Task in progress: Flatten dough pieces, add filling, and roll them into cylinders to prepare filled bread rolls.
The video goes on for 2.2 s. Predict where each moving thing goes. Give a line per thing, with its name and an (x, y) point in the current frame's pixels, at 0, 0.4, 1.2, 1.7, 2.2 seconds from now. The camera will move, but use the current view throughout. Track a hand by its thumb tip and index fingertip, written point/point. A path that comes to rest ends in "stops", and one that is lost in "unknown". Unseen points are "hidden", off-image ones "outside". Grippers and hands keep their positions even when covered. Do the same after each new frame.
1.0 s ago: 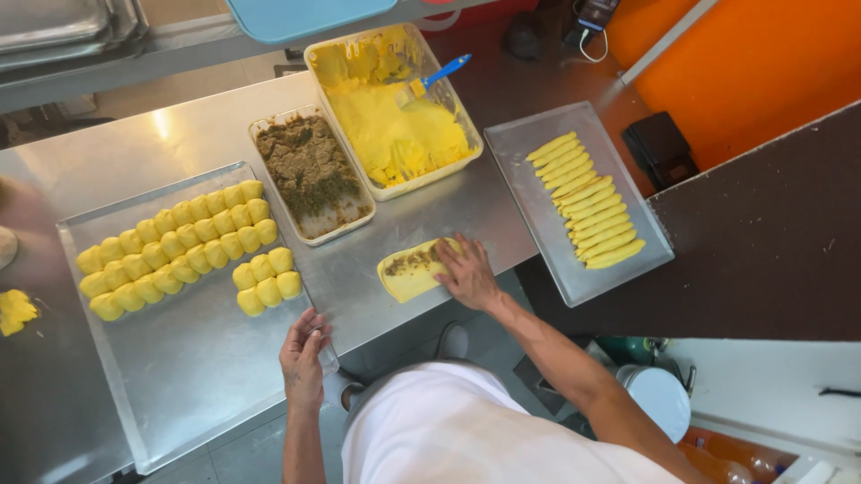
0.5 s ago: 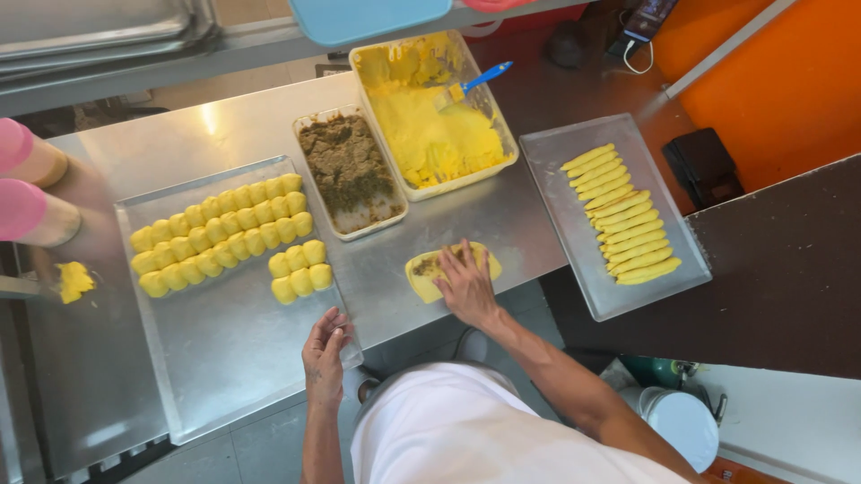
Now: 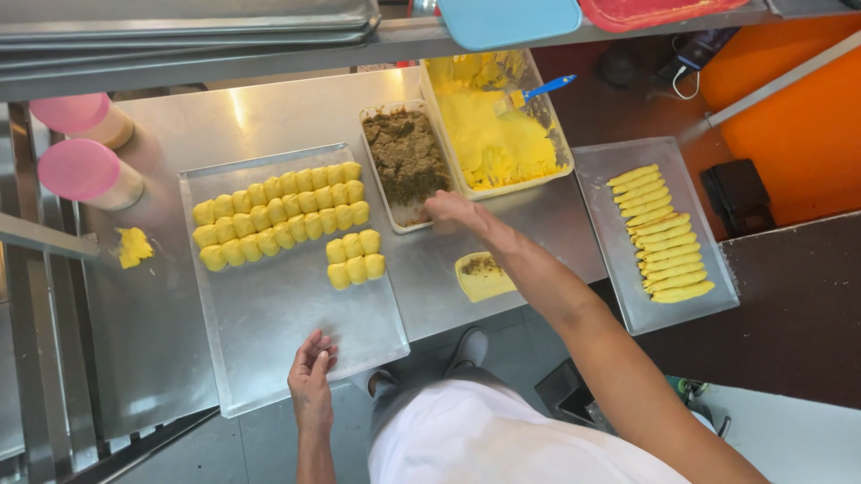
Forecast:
pinch of brown filling: (429, 210) (485, 231) hidden hidden hidden
left hand: (324, 351)/(321, 332) (364, 340)/(360, 321) (370, 327)/(374, 308) (383, 323)/(387, 306) (456, 277)/(454, 263)
right hand: (442, 219)/(424, 223) (477, 252)/(475, 227) (477, 296)/(490, 266) (533, 267)/(522, 267) (521, 300)/(525, 268)

